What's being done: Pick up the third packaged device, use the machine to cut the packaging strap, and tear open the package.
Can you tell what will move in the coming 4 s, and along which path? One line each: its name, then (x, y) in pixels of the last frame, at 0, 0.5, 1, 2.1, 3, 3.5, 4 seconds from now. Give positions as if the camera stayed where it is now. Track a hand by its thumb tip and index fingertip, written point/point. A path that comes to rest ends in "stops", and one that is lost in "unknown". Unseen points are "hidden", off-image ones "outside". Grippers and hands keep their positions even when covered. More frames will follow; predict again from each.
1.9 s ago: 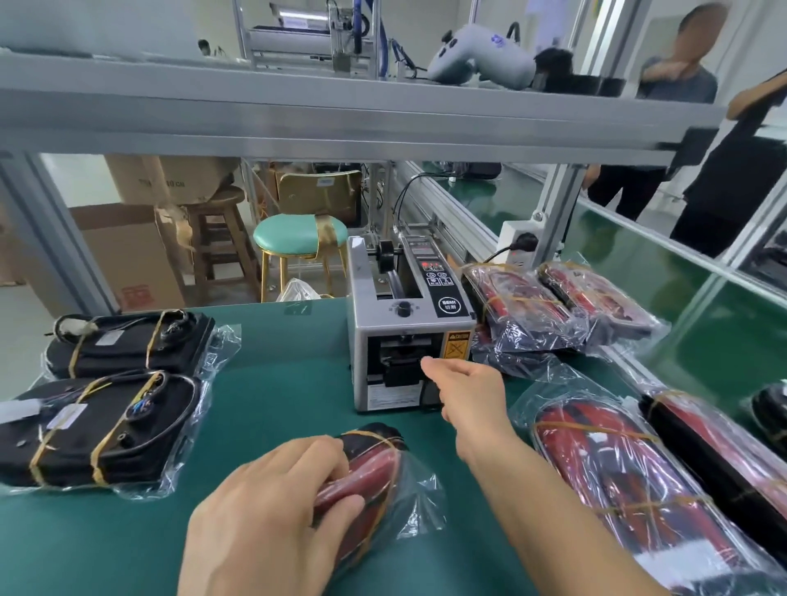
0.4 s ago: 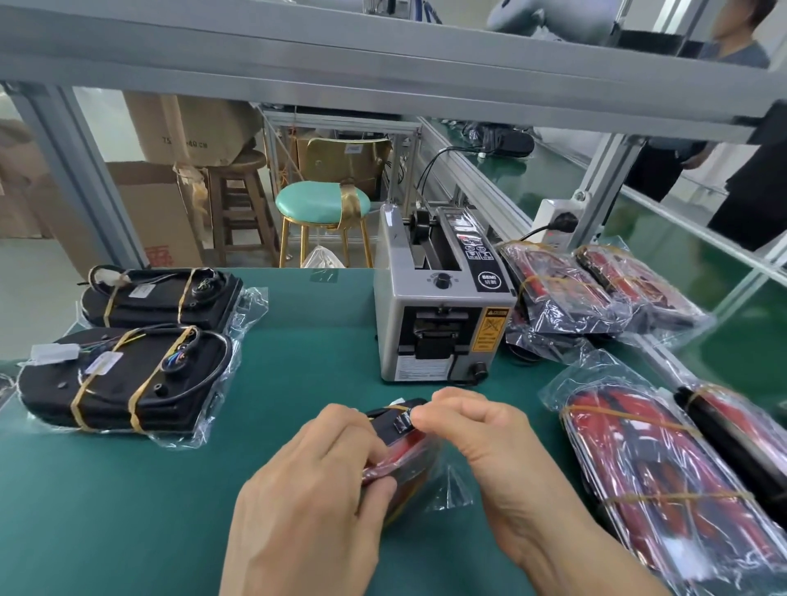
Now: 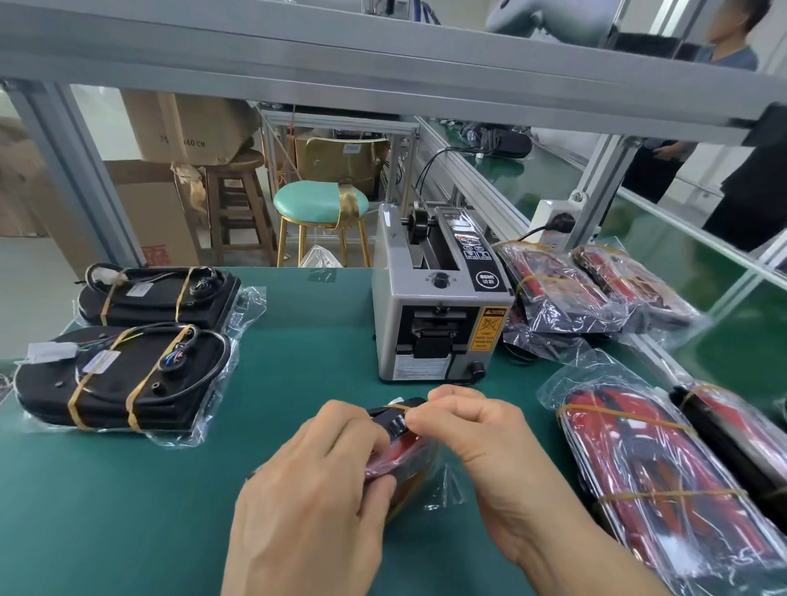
bagged red and black tail light: (369, 473) (371, 471) (370, 470) (368, 462) (385, 453) (397, 459) (398, 445)
left hand: (392, 498)/(389, 465) (396, 500)/(404, 431) (392, 516)/(402, 433) (395, 470)/(402, 441) (389, 479)/(389, 387) (385, 496)/(351, 364) (412, 459)/(394, 350)
right hand: (399, 420)/(398, 431) (401, 421)/(405, 436) (397, 418)/(403, 434) (435, 407)/(439, 404) (413, 506)/(403, 399) (409, 501)/(402, 395) (398, 478)/(401, 372)

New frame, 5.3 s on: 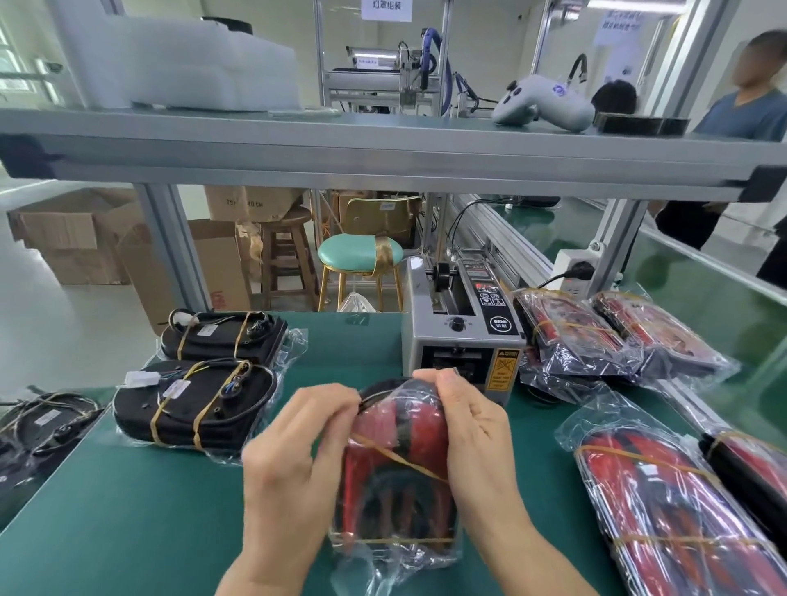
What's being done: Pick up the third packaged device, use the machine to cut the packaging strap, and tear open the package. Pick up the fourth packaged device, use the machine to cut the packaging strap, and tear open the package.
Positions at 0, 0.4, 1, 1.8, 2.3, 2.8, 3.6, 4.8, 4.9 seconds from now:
bagged red and black tail light: (396, 473) (390, 463) (302, 381) (225, 317) (213, 328) stops
bagged red and black tail light: (674, 514) (674, 514) (674, 514) (674, 514) (674, 514) (674, 514) (687, 529) (429, 452) (428, 451)
left hand: (356, 406)/(363, 402) (395, 411)/(366, 365) (220, 323)/(205, 327) (178, 298)/(161, 302) (167, 312)/(145, 322) (368, 360)/(385, 353) (656, 485)/(623, 480) (439, 485)/(403, 382) (430, 496)/(405, 386)
right hand: (443, 367)/(405, 381) (410, 362)/(382, 369) (299, 425)/(313, 370) (296, 450)/(299, 444) unknown

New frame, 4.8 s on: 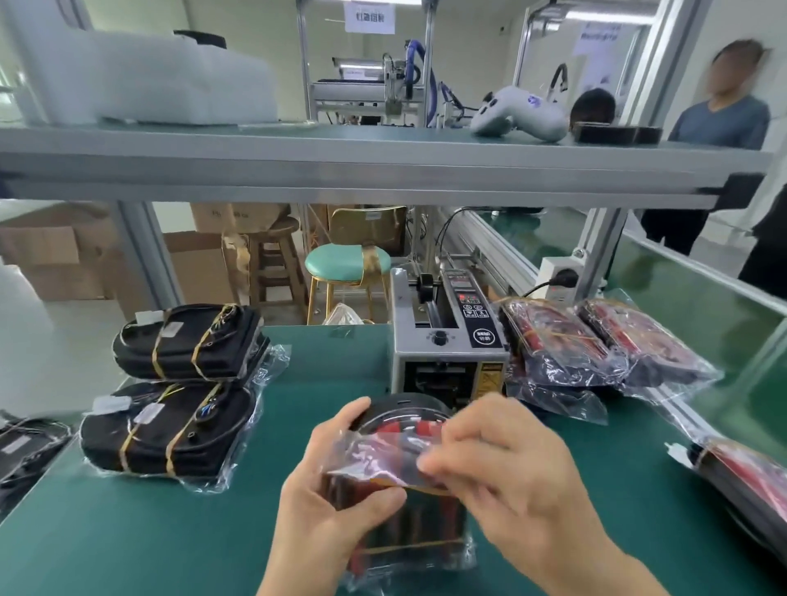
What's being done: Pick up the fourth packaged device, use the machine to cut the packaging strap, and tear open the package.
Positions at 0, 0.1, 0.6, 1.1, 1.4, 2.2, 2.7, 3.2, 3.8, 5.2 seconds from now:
bagged red and black tail light: (400, 485) (401, 485) (386, 469) (352, 474) (351, 474) (363, 466) stops
left hand: (417, 514)/(379, 404) (407, 526)/(381, 408) (402, 479)/(374, 385) (366, 485)/(343, 395) (368, 485)/(341, 398) (419, 498)/(364, 416) (420, 493)/(360, 424) (421, 488)/(359, 427) (418, 479)/(391, 441) (413, 475)/(359, 422)
right hand: (423, 451)/(420, 458) (428, 485)/(417, 499) (486, 415)/(481, 411) (448, 388)/(454, 394) (441, 380)/(446, 385) (374, 408)/(371, 414) (379, 420)/(381, 444) (374, 428)/(372, 443) (372, 431)/(378, 452) (359, 438)/(365, 403)

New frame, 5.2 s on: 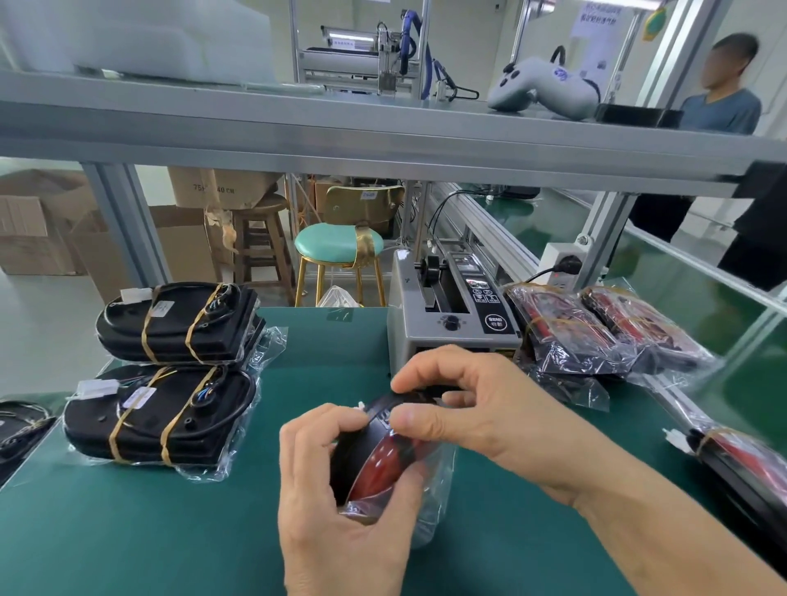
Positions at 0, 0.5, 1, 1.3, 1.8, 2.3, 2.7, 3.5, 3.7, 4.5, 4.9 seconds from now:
bagged red and black tail light: (387, 461) (395, 455) (407, 459) (416, 472) (404, 483) (382, 497) (381, 500) (410, 491) (398, 503) stops
left hand: (442, 468)/(386, 412) (428, 472)/(408, 401) (366, 489)/(346, 405) (404, 486)/(390, 461) (400, 530)/(400, 437) (365, 571)/(341, 475) (374, 583)/(340, 474) (443, 561)/(393, 469) (451, 544)/(398, 483) (446, 538)/(386, 495) (448, 536)/(394, 491)
right hand: (386, 429)/(387, 392) (395, 384)/(385, 382) (434, 493)/(425, 419) (427, 507)/(418, 428) (412, 521)/(396, 446) (454, 371)/(462, 372) (451, 372)/(471, 377) (442, 413)/(455, 440) (411, 468)/(410, 483) (406, 483)/(403, 495) (405, 489)/(403, 495)

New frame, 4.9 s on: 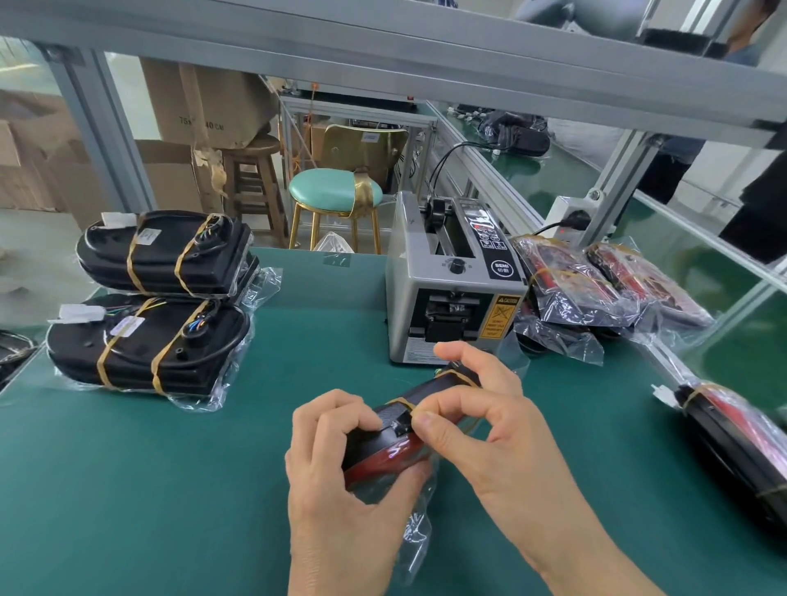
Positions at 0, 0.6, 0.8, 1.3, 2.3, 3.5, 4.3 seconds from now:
bagged red and black tail light: (403, 434) (406, 435) (404, 435) (396, 440) (403, 435) (419, 410) (378, 434)
left hand: (447, 465)/(395, 419) (441, 466)/(416, 422) (437, 466)/(412, 424) (434, 467)/(411, 432) (428, 474)/(401, 418) (498, 377)/(511, 316) (393, 413)/(414, 459)
right hand: (405, 420)/(404, 424) (409, 427)/(410, 436) (410, 425)/(410, 426) (387, 412)/(397, 407) (395, 438)/(373, 426) (488, 353)/(477, 308) (490, 351)/(484, 357)

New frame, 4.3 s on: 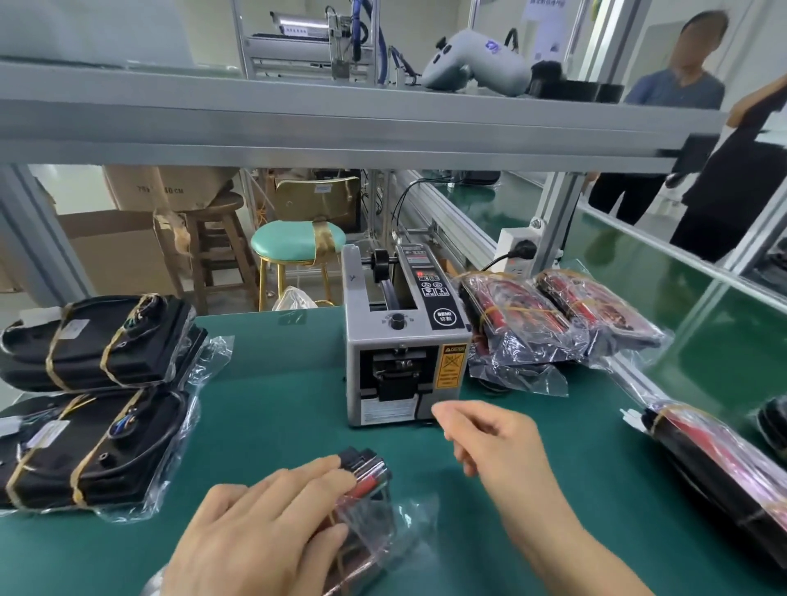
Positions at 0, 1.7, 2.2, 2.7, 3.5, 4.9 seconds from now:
bagged red and black tail light: (314, 535) hidden (288, 553) (275, 581) (279, 581) (286, 579)
right hand: (438, 410)/(430, 419) (403, 369)/(425, 374) (431, 402)/(448, 422) (369, 481)/(375, 505) (370, 488)/(383, 508) (395, 472)/(392, 447)

